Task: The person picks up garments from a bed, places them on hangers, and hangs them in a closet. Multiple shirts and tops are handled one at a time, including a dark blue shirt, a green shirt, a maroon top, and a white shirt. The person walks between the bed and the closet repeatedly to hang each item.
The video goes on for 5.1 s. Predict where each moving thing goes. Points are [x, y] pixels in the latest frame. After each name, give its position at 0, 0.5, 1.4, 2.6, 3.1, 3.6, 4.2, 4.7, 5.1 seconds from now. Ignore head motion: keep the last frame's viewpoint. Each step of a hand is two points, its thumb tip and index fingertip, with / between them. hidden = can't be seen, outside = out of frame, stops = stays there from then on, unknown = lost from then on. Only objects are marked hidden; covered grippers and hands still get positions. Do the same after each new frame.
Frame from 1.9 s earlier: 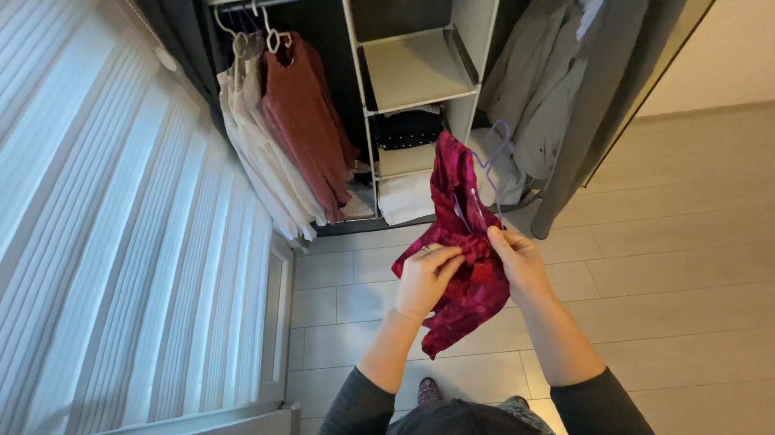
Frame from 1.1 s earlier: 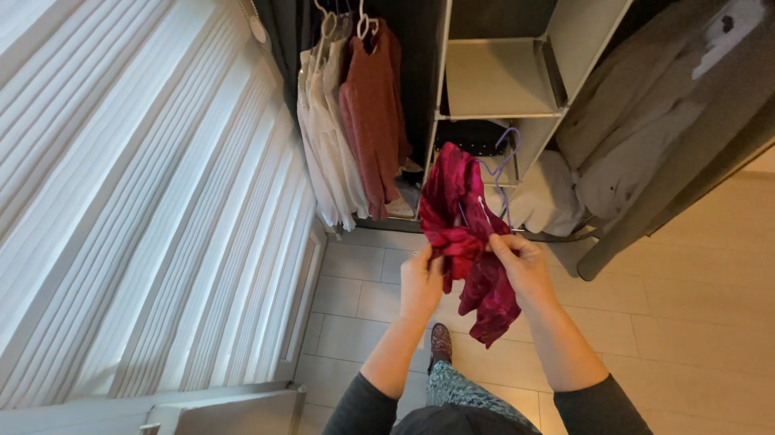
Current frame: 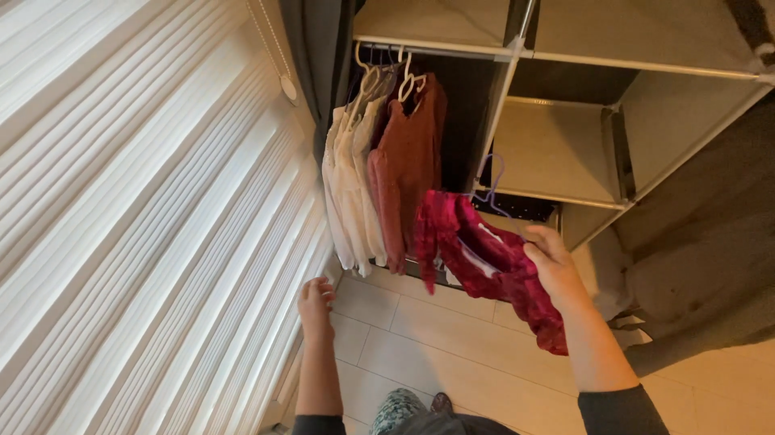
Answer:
red floral blouse: [490, 260] [457, 228] [427, 185] [417, 199] [422, 150] [422, 150] hidden hidden hidden
purple wire hanger: [487, 203] [468, 135] [424, 68] [406, 75] [412, 71] hidden hidden hidden hidden
left hand: [316, 281]/[327, 279] [398, 195]/[407, 197] [441, 76]/[443, 71] [402, 103]/[408, 96] [427, 132]/[435, 126] [551, 251]/[562, 250] outside outside outside
right hand: [521, 245]/[525, 229] [476, 185]/[473, 175] [429, 125]/[430, 117] [407, 127]/[413, 125] [483, 201]/[490, 193] [621, 399]/[638, 390] outside outside outside

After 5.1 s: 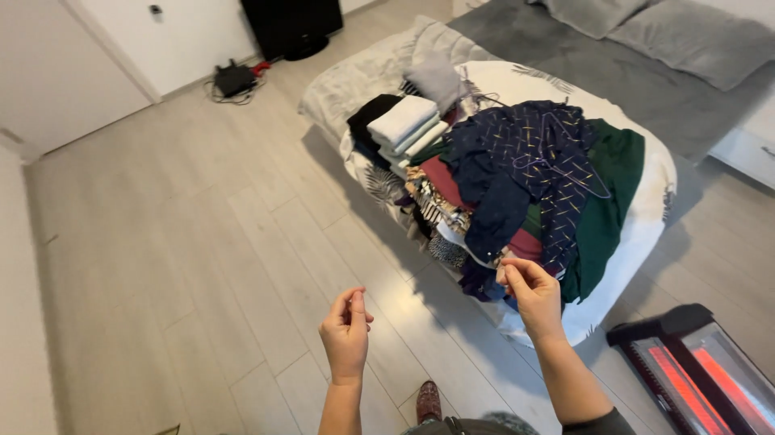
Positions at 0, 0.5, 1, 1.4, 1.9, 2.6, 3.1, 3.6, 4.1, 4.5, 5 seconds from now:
navy sheer dotted blouse: [487, 193] [487, 193] [487, 193] [487, 193] [487, 193] [487, 193] [487, 193] [522, 157] [581, 82] [614, 42] [637, 70]
purple wire hanger: [559, 157] [559, 157] [559, 157] [563, 162] [577, 122] [497, 142] [524, 156] [522, 141] [580, 44] outside [762, 41]
navy shirt with gold dashes: [545, 157] [545, 157] [545, 157] [545, 157] [545, 157] [545, 157] [502, 168] [491, 178] [515, 137] [511, 154] [523, 144]
left hand: [357, 297]/[366, 294] [400, 235]/[402, 228] [418, 159]/[420, 157] [447, 134]/[451, 137] [504, 141]/[508, 147] [495, 104]/[496, 106] [483, 190]/[479, 190] [466, 206]/[463, 202] [508, 131]/[502, 127] [544, 141]/[552, 126] [534, 127]/[529, 114]
right hand: [508, 267]/[500, 264] [570, 244]/[568, 240] [559, 187]/[563, 184] [551, 186]/[549, 189] [593, 147]/[592, 145] [496, 180]/[515, 180] [536, 171]/[536, 171] [537, 140]/[536, 167] [601, 67]/[601, 75] [664, 7]/[671, 14] [764, 8]/[771, 11]

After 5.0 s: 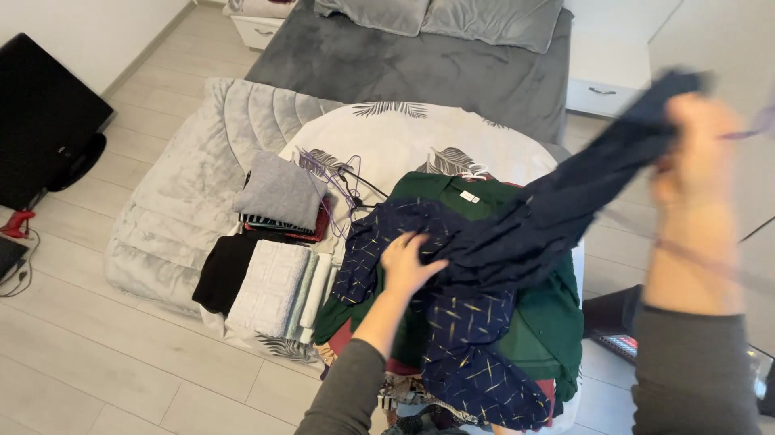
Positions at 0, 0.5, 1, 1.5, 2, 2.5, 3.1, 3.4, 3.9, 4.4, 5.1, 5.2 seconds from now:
navy sheer dotted blouse: [557, 205] [446, 231] [390, 133] [288, 208] [345, 250] [378, 314] [406, 328] [417, 326] [416, 304] [384, 329] [380, 354] [373, 355]
purple wire hanger: [727, 181] [506, 195] [429, 311] [456, 277] [502, 194] [444, 268] [434, 249] [436, 249] [520, 250] [462, 293] [420, 287] [416, 283]
navy shirt with gold dashes: [448, 296] [464, 317] [447, 356] [451, 307] [464, 274] [463, 407] stops
left hand: [446, 262]/[427, 238] [425, 189]/[427, 182] [290, 65]/[334, 34] [165, 179]/[180, 128] [306, 209]/[294, 201] [394, 275]/[388, 292] [398, 308]/[399, 273] [427, 317]/[427, 286] [363, 276]/[361, 274] [387, 259]/[379, 266] [388, 290]/[372, 285] [381, 290]/[365, 286]
right hand: [676, 103]/[690, 110] [516, 193]/[522, 192] [438, 302]/[445, 276] [471, 272]/[472, 270] [513, 212]/[511, 203] [455, 281]/[454, 274] [430, 297]/[433, 286] [450, 303]/[448, 286] [522, 246]/[524, 245] [500, 278]/[490, 283] [469, 250]/[455, 247] [464, 257]/[454, 247]

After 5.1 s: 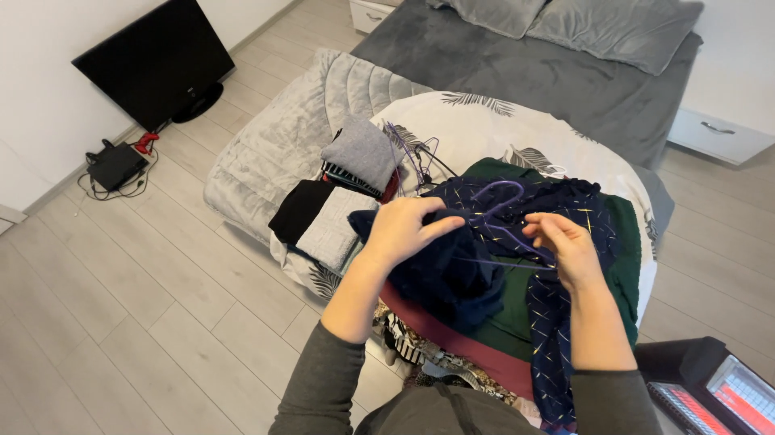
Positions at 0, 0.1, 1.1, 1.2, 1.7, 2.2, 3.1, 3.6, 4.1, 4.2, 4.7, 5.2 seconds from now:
navy sheer dotted blouse: [442, 272] [437, 269] [428, 235] [424, 240] [402, 192] [247, 265] outside outside outside outside outside outside
purple wire hanger: [487, 236] [483, 233] [396, 189] [395, 175] [338, 135] [29, 271] outside outside outside outside outside outside
left hand: [463, 219]/[446, 217] [458, 215]/[441, 215] [381, 191]/[368, 197] [372, 179]/[364, 191] [305, 146]/[305, 162] outside/[26, 343] outside outside outside outside outside outside
right hand: [539, 220]/[526, 216] [531, 230]/[523, 220] [520, 193]/[518, 190] [490, 221]/[491, 211] [453, 233]/[480, 194] [418, 232]/[421, 236] [224, 398]/[233, 406] outside outside outside outside outside

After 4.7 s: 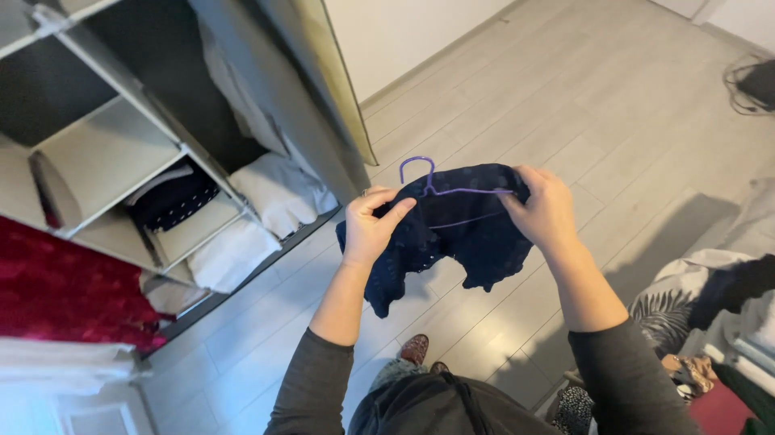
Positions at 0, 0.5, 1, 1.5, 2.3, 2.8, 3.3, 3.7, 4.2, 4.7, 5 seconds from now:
navy sheer dotted blouse: [442, 236] [430, 287] [331, 329] outside outside outside outside outside outside outside outside
purple wire hanger: [438, 197] [426, 220] [346, 232] [206, 325] outside [0, 430] outside outside outside outside outside
left hand: [416, 202]/[407, 196] [347, 256]/[358, 272] [267, 310]/[267, 324] [189, 369]/[186, 398] outside outside outside outside outside outside outside
right hand: [502, 194]/[506, 178] [470, 186]/[476, 177] [392, 202]/[389, 192] [255, 263]/[239, 250] [83, 380]/[47, 374] [6, 428]/[22, 417] outside outside outside outside outside

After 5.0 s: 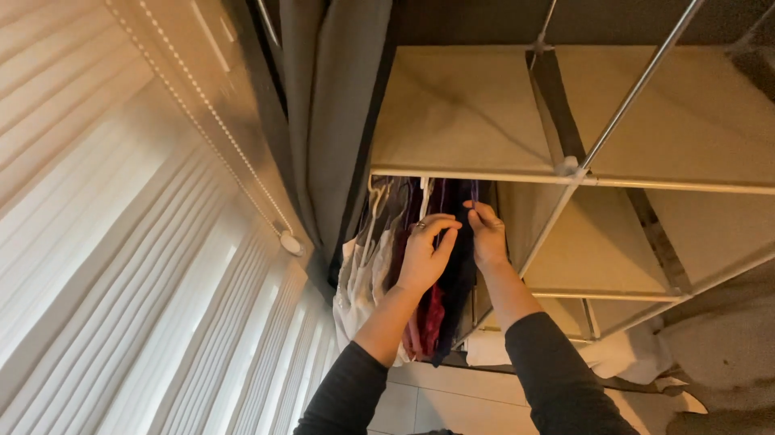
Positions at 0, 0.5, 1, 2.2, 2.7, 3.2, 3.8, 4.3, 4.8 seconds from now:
navy sheer dotted blouse: [457, 272] [470, 249] [468, 303] [558, 317] hidden hidden hidden hidden hidden
left hand: [453, 226]/[460, 223] [442, 225]/[449, 224] [452, 230]/[459, 233] outside outside outside unknown
right hand: [467, 209]/[464, 202] [477, 214]/[473, 208] [473, 226]/[474, 220] outside outside unknown

